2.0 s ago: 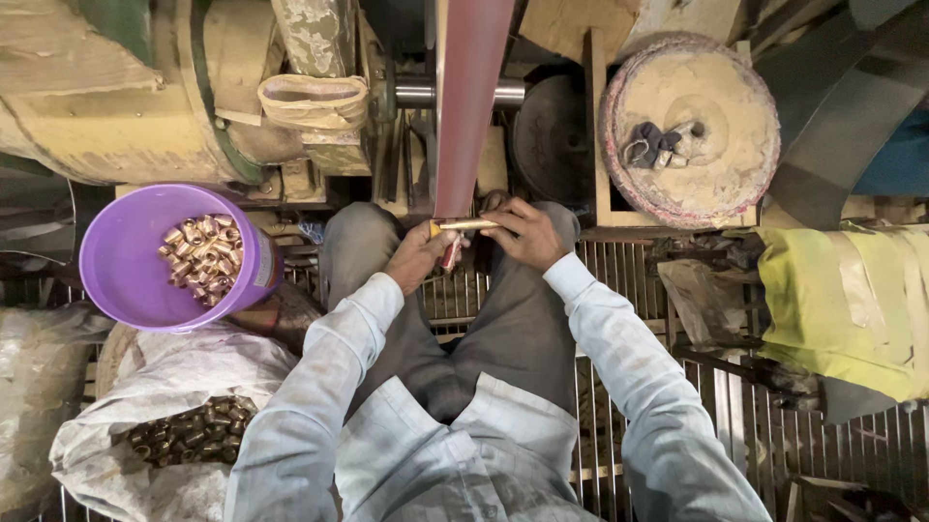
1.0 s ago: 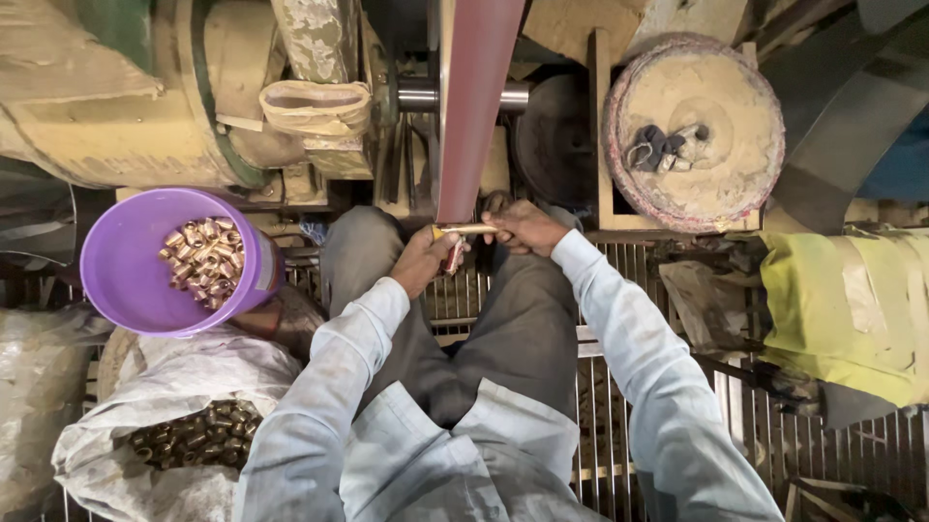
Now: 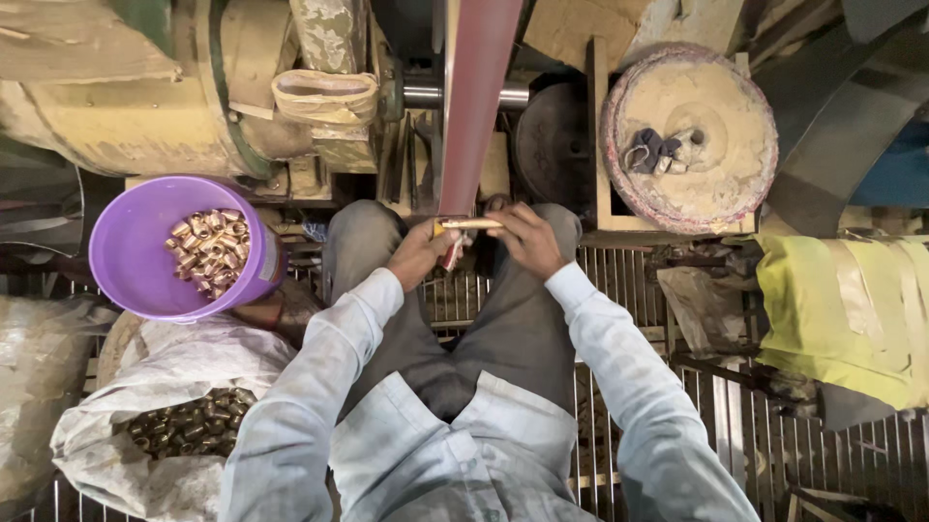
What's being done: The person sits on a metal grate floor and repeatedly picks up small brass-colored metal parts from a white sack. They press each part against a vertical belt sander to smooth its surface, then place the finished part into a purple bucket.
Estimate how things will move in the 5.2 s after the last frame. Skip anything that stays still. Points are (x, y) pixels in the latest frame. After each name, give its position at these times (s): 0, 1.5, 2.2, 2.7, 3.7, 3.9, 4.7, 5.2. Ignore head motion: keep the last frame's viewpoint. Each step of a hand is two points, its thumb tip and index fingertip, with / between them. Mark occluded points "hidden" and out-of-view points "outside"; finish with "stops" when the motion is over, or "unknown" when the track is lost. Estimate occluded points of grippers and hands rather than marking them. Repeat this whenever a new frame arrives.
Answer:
brass holding rod: (479, 223) (361, 363) (380, 387) (382, 345) (418, 354) (425, 354) (415, 378) (408, 390)
small brass fitting: (450, 225) (342, 354) hidden hidden hidden hidden hidden hidden
left hand: (455, 233)/(463, 230) (337, 327)/(352, 350) (352, 358)/(372, 375) (325, 339)/(293, 323) (111, 349)/(116, 340) (200, 421)/(201, 422) (228, 408)/(217, 404) (242, 400)/(214, 403)
right hand: (491, 232)/(487, 212) (369, 381)/(388, 381) (391, 389)/(407, 406) (398, 360)/(415, 345) (424, 370)/(418, 369) (427, 374)/(414, 367) (416, 396)/(420, 392) (410, 409)/(410, 394)

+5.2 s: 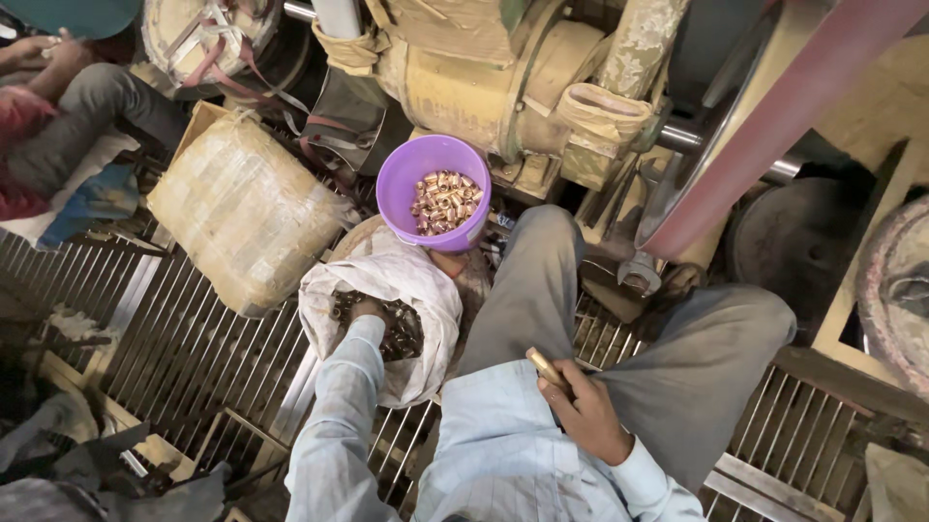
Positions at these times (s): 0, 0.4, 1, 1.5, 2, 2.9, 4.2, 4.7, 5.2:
brass holding rod: (547, 368) (541, 370) (569, 358) (585, 355) (584, 365) (617, 365) (635, 323) (651, 325) (669, 300)
small brass fitting: hidden hidden (531, 331) (563, 339) (567, 349) (592, 345) hidden (627, 307) (648, 288)
red and white rag pad: hidden hidden (508, 363) (545, 365) (553, 373) hidden hidden (606, 307) (636, 298)
left hand: (401, 317)/(382, 308) (387, 326)/(371, 317) (520, 333)/(533, 327) (559, 348)/(571, 332) (561, 350)/(578, 346) (510, 336)/(508, 304) (627, 290)/(629, 298) (607, 299)/(616, 292) (638, 295)/(648, 287)
right hand: (541, 384)/(546, 373) (541, 381)/(546, 362) (575, 378)/(581, 350) (595, 381)/(603, 353) (589, 380)/(581, 380) (609, 379)/(619, 353) (628, 328)/(633, 325) (649, 333)/(660, 318) (672, 306)/(681, 291)

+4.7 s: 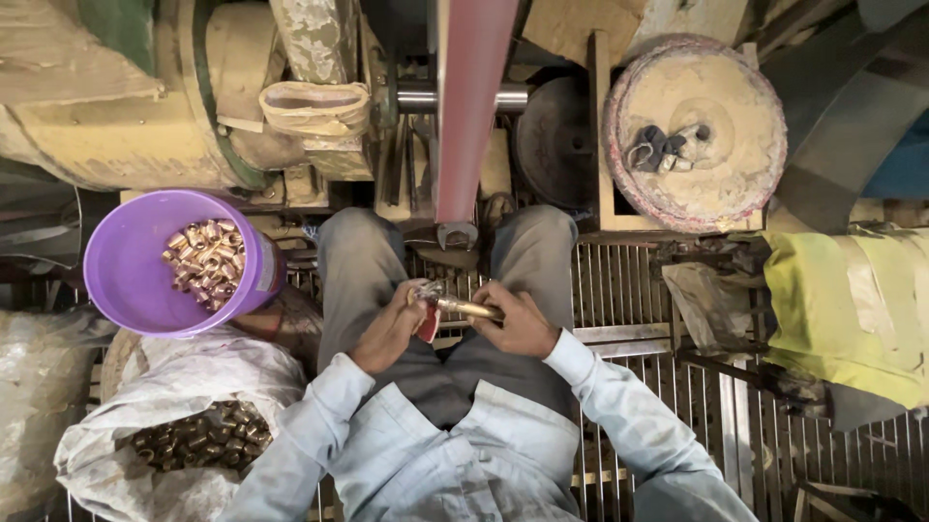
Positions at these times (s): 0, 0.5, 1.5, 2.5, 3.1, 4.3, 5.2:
brass holding rod: (472, 309) (475, 278) (483, 231) (478, 231) (490, 266) (478, 229) (480, 230)
small brass fitting: (444, 303) (453, 276) (462, 229) (459, 229) (455, 264) (454, 227) (453, 227)
red and white rag pad: (427, 310) (449, 286) (461, 254) (463, 254) (450, 269) (457, 254) (456, 253)
left hand: (422, 306)/(430, 288) (449, 286)/(455, 268) (460, 235)/(470, 235) (461, 236)/(470, 234) (447, 276)/(458, 253) (457, 234)/(466, 233) (456, 236)/(465, 234)
right hand: (472, 320)/(475, 301) (479, 288)/(480, 269) (487, 240)/(485, 226) (484, 235)/(487, 240) (492, 280)/(489, 260) (485, 229)/(487, 223) (484, 219)/(493, 242)

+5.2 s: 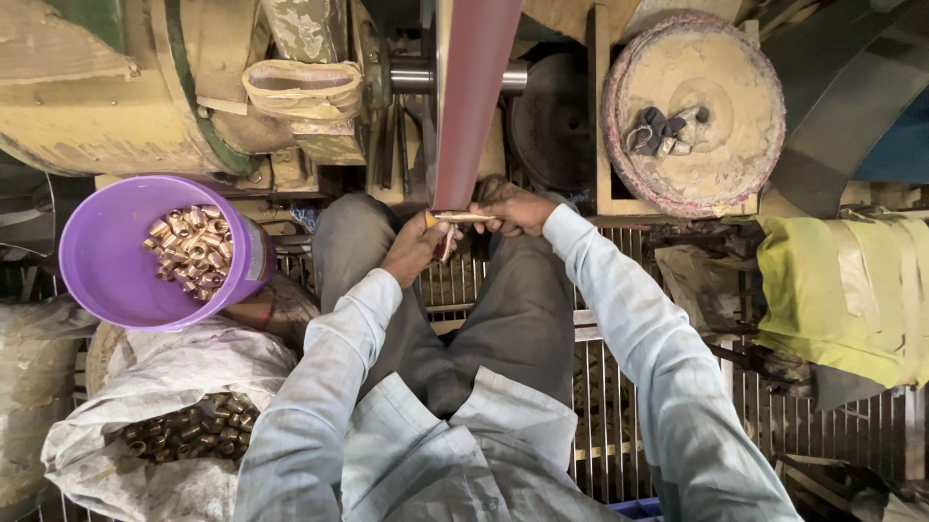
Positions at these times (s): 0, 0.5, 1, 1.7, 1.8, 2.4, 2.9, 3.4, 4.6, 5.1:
brass holding rod: (470, 218) (481, 246) (465, 218) (461, 213) (462, 213) (474, 215) (473, 220) (466, 215) (406, 351) (409, 350)
small brass fitting: (441, 216) (445, 246) (441, 220) (440, 213) (440, 213) (445, 215) (442, 221) (437, 216) (388, 344) (389, 343)
left hand: (445, 224)/(454, 223) (442, 257)/(449, 234) (442, 228)/(453, 223) (444, 220)/(452, 222) (445, 220)/(452, 222) (447, 223)/(454, 223) (445, 236)/(452, 219) (441, 222)/(449, 221) (385, 327)/(399, 325) (382, 324)/(398, 328)
right hand: (474, 207)/(484, 230) (488, 258)/(485, 243) (480, 228)/(478, 210) (478, 211)/(483, 212) (479, 210)/(488, 218) (476, 202)/(486, 227) (476, 235)/(474, 214) (472, 224)/(470, 206) (427, 358)/(427, 380) (429, 355)/(433, 379)

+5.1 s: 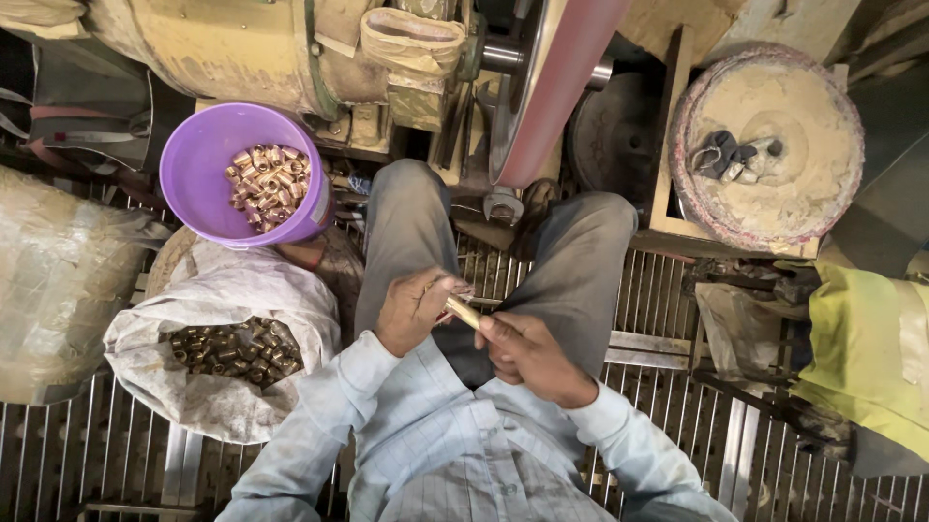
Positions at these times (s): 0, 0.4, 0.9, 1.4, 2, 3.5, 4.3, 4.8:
brass holding rod: (466, 313) (466, 316) (468, 323) (457, 318) (457, 328) (460, 349) (466, 345) (472, 328)
small brass fitting: (450, 302) (450, 304) (450, 308) (442, 306) (440, 315) (359, 298) (391, 323) hidden
red and white rag pad: hidden hidden hidden hidden hidden (361, 307) (395, 331) hidden
left hand: (450, 280)/(462, 289) (446, 280)/(456, 289) (446, 281)/(454, 290) (441, 275)/(451, 297) (438, 284)/(449, 301) (320, 265)/(363, 285) (367, 281)/(402, 309) (217, 166)/(209, 186)
right hand: (486, 322)/(483, 347) (488, 322)/(484, 348) (491, 321)/(484, 354) (463, 338)/(479, 318) (476, 327)/(470, 354) (490, 361)/(482, 387) (493, 360)/(481, 380) (498, 345)/(486, 366)

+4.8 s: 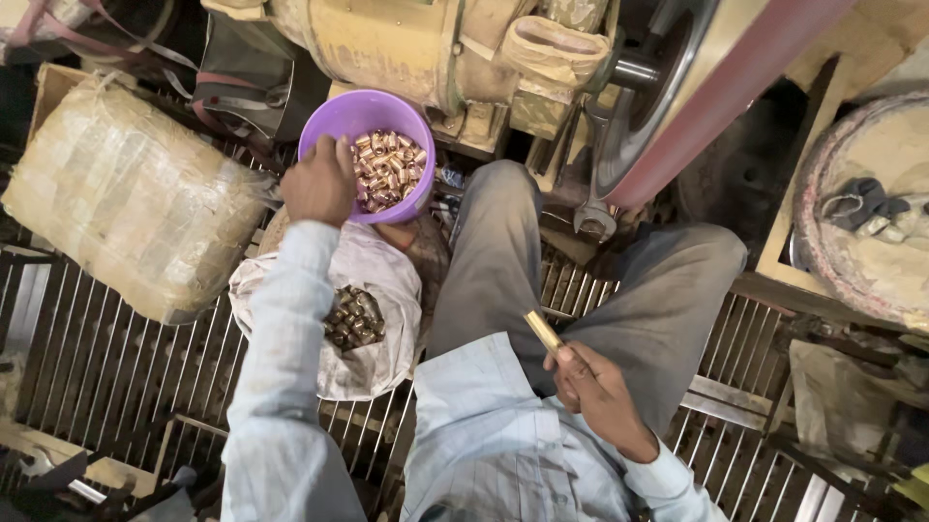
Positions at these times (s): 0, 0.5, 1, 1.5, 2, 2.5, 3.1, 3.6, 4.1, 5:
brass holding rod: (544, 332) (536, 336) (545, 335) (529, 351) (575, 296) (601, 258) (612, 227) stops
red and white rag pad: hidden hidden hidden hidden hidden (583, 290) (596, 257) (601, 254) stops
left hand: (345, 141)/(334, 158) (340, 125)/(330, 136) (298, 210)/(316, 217) (382, 315)/(357, 300) (462, 296)/(460, 287) (597, 274)/(603, 268) (611, 240)/(620, 235) (616, 234)/(622, 233) stops
right hand: (568, 354)/(551, 372) (560, 353)/(542, 370) (568, 357)/(535, 357) (530, 374)/(522, 368) (570, 318)/(563, 303) (595, 289)/(591, 270) (597, 264)/(598, 238) (599, 255)/(600, 232) stops

